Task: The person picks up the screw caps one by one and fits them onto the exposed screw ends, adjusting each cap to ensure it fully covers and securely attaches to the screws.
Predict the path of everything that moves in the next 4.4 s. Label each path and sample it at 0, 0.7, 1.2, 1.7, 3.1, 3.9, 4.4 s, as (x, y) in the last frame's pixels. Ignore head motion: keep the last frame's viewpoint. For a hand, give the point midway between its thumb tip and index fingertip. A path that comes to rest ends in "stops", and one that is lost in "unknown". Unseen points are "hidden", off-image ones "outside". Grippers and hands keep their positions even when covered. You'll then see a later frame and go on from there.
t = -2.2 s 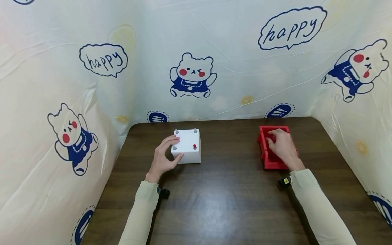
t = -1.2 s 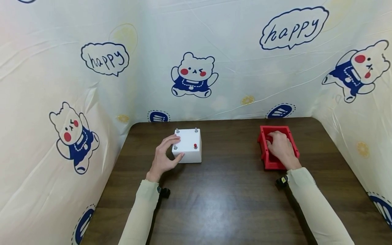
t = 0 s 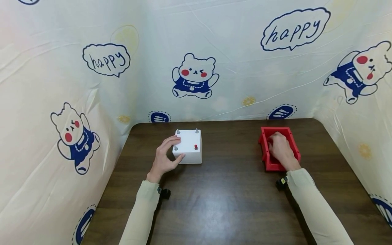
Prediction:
right hand: (264, 141) (266, 142) (267, 142) (266, 140) (266, 136) (265, 135) (264, 133)

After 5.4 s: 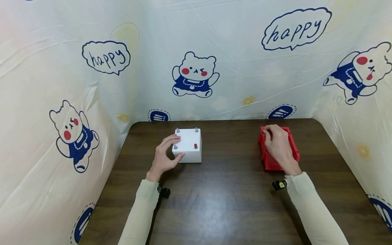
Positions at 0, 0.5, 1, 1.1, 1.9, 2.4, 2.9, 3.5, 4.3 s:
small red screw cap: hidden (261, 132) (257, 131) (256, 131) (249, 133) (246, 133) (243, 134) (239, 134) (233, 136)
right hand: (259, 130) (256, 130) (252, 131) (251, 131) (244, 132) (241, 133) (238, 134) (234, 135) (227, 135)

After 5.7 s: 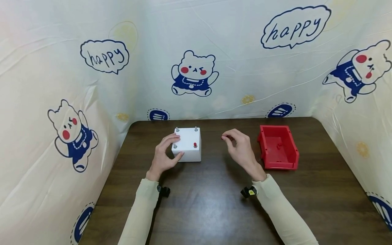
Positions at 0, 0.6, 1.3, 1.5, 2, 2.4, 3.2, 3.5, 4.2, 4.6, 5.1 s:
small red screw cap: (222, 137) (217, 139) (212, 138) (210, 137) (205, 137) (202, 136) (197, 137) (195, 137) (192, 138) (190, 139) (188, 140)
right hand: (216, 138) (211, 139) (205, 138) (203, 138) (199, 138) (195, 136) (191, 137) (189, 137) (186, 138) (184, 138) (182, 140)

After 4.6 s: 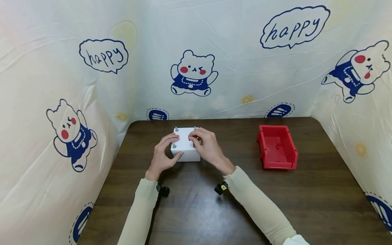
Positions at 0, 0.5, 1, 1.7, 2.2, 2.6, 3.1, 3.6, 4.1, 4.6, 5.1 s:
small red screw cap: (189, 139) (187, 140) (186, 141) (183, 141) (181, 140) (180, 140) (177, 141) (176, 141) stops
right hand: (183, 138) (181, 140) (179, 140) (177, 140) (175, 140) (174, 140) (171, 140) (171, 140) stops

